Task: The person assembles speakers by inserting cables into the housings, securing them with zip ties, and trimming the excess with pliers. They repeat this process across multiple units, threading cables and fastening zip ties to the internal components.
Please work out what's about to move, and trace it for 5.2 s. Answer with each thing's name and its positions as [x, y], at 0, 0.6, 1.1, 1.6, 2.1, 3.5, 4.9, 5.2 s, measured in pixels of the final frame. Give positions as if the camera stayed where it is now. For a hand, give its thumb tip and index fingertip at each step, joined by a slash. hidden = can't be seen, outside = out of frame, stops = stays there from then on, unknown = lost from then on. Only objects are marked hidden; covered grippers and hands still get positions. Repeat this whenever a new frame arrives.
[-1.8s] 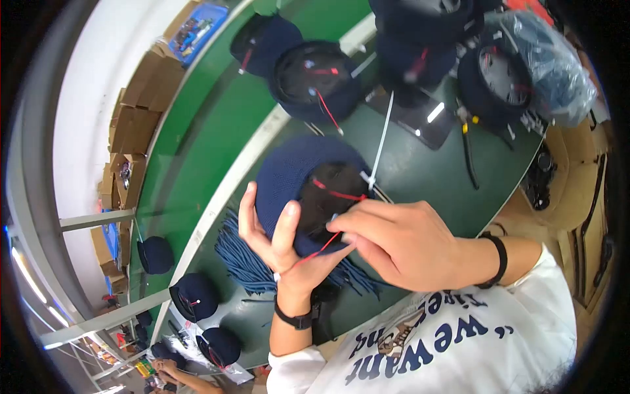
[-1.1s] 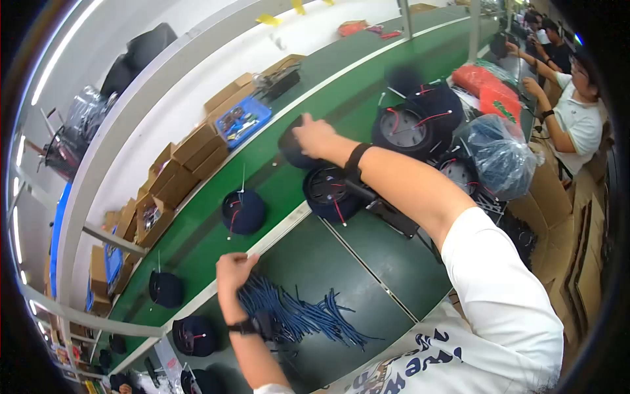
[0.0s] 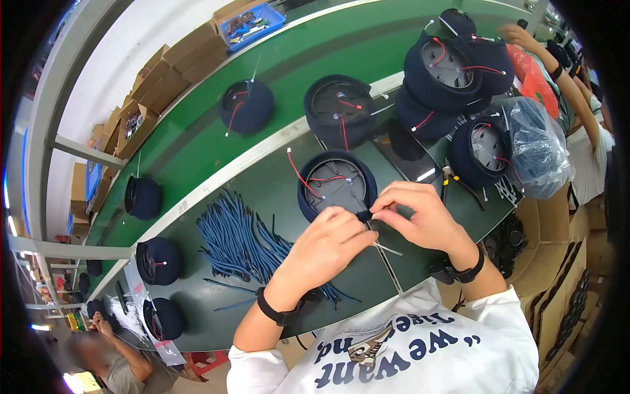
navy fabric-covered speaker housing: [337, 187] [334, 184] [334, 181] [333, 185] [333, 181] [331, 193] [327, 193] [323, 193]
left hand: [366, 247]/[375, 232] [343, 229]/[339, 225] [343, 239]/[331, 237] [344, 241]/[331, 239] [351, 233]/[358, 217] [337, 239]/[317, 165] [307, 202]/[296, 174] [330, 239]/[301, 163]
right hand: [380, 215]/[374, 207] [384, 211]/[381, 199] [374, 218]/[366, 211] [370, 223]/[360, 217] [367, 219]/[368, 216] [350, 231]/[332, 168] [339, 189]/[353, 171] [348, 217]/[348, 164]

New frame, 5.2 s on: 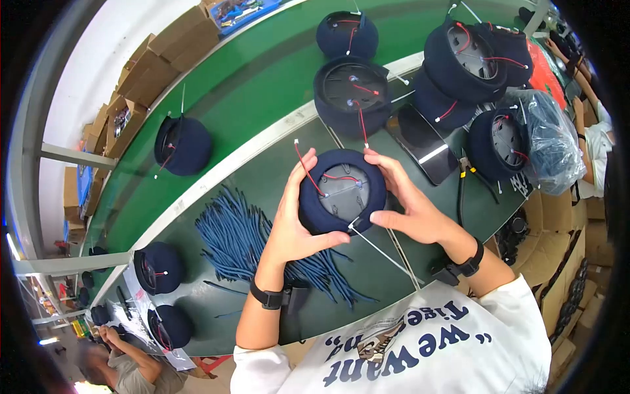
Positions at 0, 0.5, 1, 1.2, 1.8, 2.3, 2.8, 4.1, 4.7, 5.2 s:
navy fabric-covered speaker housing: [342, 192] [344, 192] [341, 193] [339, 193] [336, 197] [339, 195] [339, 195] [362, 205] [350, 190] [346, 201]
short blue braided cord: hidden hidden hidden hidden hidden [259, 224] [302, 263] [408, 218] hidden hidden
left hand: [349, 242]/[313, 157] [353, 243]/[315, 157] [334, 209]/[312, 159] [315, 214]/[283, 193] [315, 228]/[310, 216] [270, 221]/[259, 213] [278, 271]/[273, 264] [354, 255]/[340, 171] [363, 224]/[331, 207] [318, 270]/[264, 213]
right hand: [370, 218]/[368, 158] [366, 235]/[364, 157] [361, 202]/[362, 156] [368, 201]/[379, 155] [388, 235]/[392, 220] [359, 277]/[361, 270] [387, 181]/[348, 199] [395, 218]/[392, 213] [380, 240]/[376, 219] [380, 248]/[375, 231]

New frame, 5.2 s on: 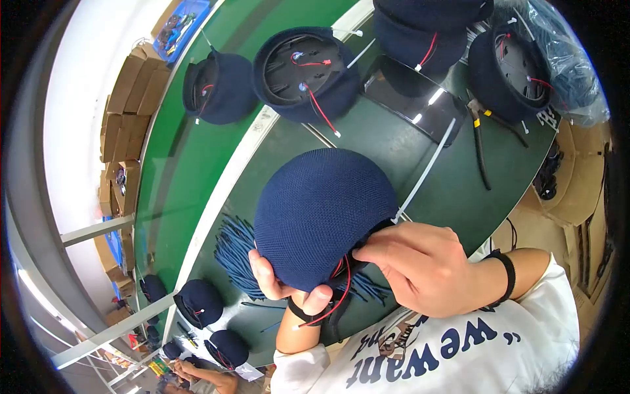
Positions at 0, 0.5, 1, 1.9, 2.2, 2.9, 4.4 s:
navy fabric-covered speaker housing: [326, 219] [325, 220] [319, 223] [304, 231] [296, 237] [181, 160] [173, 122]
navy fabric-covered speaker housing: [219, 88] [219, 88] [219, 88] [219, 88] [219, 88] [264, 20] [322, 196]
left hand: [320, 295]/[246, 255] [317, 292]/[245, 259] [323, 296]/[243, 277] [318, 286]/[239, 291] [303, 303]/[218, 290] [208, 150]/[157, 166] [310, 282]/[305, 276]
right hand: [380, 264]/[366, 251] [381, 266]/[365, 256] [370, 267]/[365, 256] [367, 275]/[349, 264] [375, 281]/[355, 272] [289, 14]/[283, 6] [389, 210]/[375, 193]

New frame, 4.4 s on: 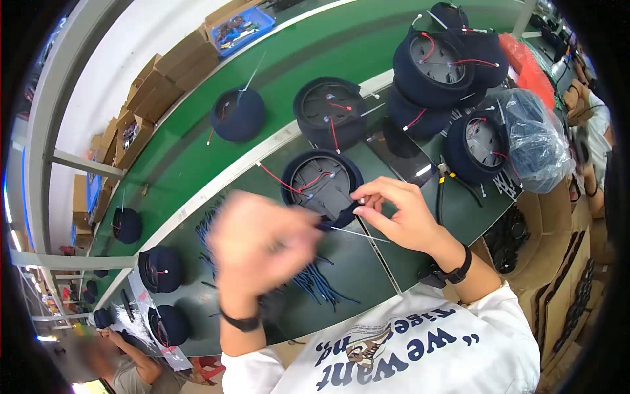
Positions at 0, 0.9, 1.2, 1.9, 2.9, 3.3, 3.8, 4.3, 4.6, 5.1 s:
short blue braided cord: hidden hidden hidden hidden hidden hidden hidden hidden [304, 245] [294, 276]
left hand: [303, 227]/[305, 215] [340, 226]/[336, 221] [339, 228]/[335, 221] [338, 219]/[337, 212] [333, 235]/[306, 163] [330, 236]/[308, 216] [326, 229]/[318, 219] [305, 202]/[285, 177] [306, 251]/[291, 247] [293, 299]/[285, 291]
right hand: [362, 211]/[356, 196] [371, 211]/[363, 202] [367, 214]/[357, 205] [383, 216]/[385, 212] [341, 231]/[327, 160] [355, 239]/[359, 217] [376, 227]/[376, 226] [335, 185]/[337, 162] [379, 228]/[387, 239] [295, 259]/[272, 277]

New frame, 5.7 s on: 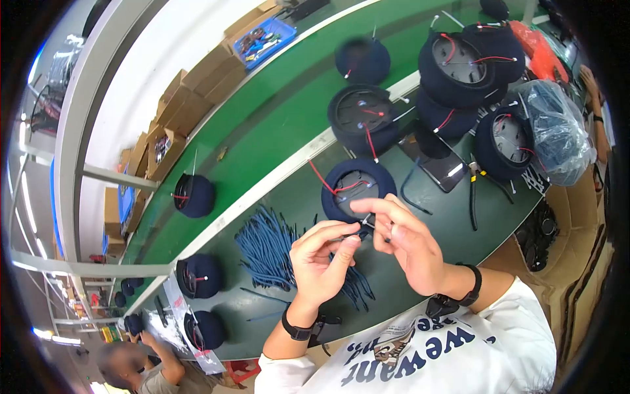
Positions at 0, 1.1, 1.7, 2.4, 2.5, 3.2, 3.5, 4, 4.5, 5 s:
navy fabric-covered speaker housing: [358, 194] [358, 194] [378, 206] [371, 194] [368, 191] [263, 154] [275, 130] stops
navy fabric-covered speaker housing: [194, 195] [194, 195] [194, 195] [194, 195] [194, 195] [194, 195] [194, 195] [306, 210] [354, 188] [338, 194]
short blue braided cord: [365, 227] [426, 206] [414, 218] [413, 223] [395, 213] hidden hidden hidden hidden hidden
left hand: [353, 239]/[354, 224] [361, 260]/[327, 194] [381, 247]/[366, 199] [375, 231]/[357, 211] [372, 228]/[355, 210] [286, 170]/[240, 146] [255, 159]/[202, 140] [306, 257]/[287, 176] [397, 266]/[396, 249] [379, 242]/[375, 238]
right hand: [389, 221]/[358, 209] [411, 217]/[404, 203] [402, 241]/[399, 228] [392, 237]/[391, 223] [393, 236]/[392, 220] [400, 200]/[401, 180] [403, 201]/[401, 182] [402, 186]/[391, 188] [400, 201]/[402, 198] [405, 192]/[402, 184]

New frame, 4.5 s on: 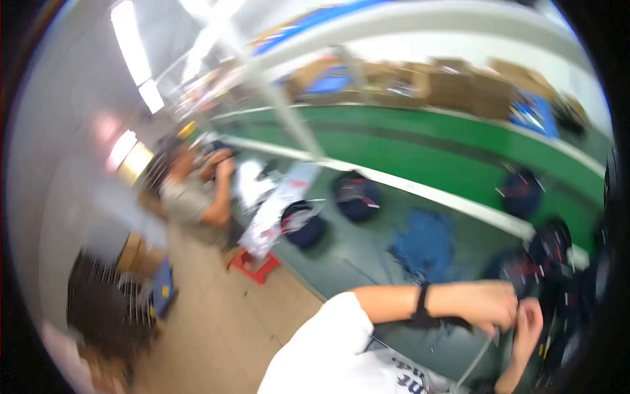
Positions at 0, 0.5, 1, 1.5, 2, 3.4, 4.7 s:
left hand: [486, 339]/[497, 330] [509, 314]/[507, 310] [501, 312]/[501, 308] [504, 311]/[505, 308] [510, 308]/[521, 301] [487, 305]/[524, 262] [499, 277]/[511, 253]
right hand: [520, 309]/[521, 308] [527, 307]/[528, 302] [515, 312]/[516, 303] [511, 311]/[512, 304] [513, 311]/[514, 310] [497, 316]/[525, 272] [526, 288]/[536, 278]

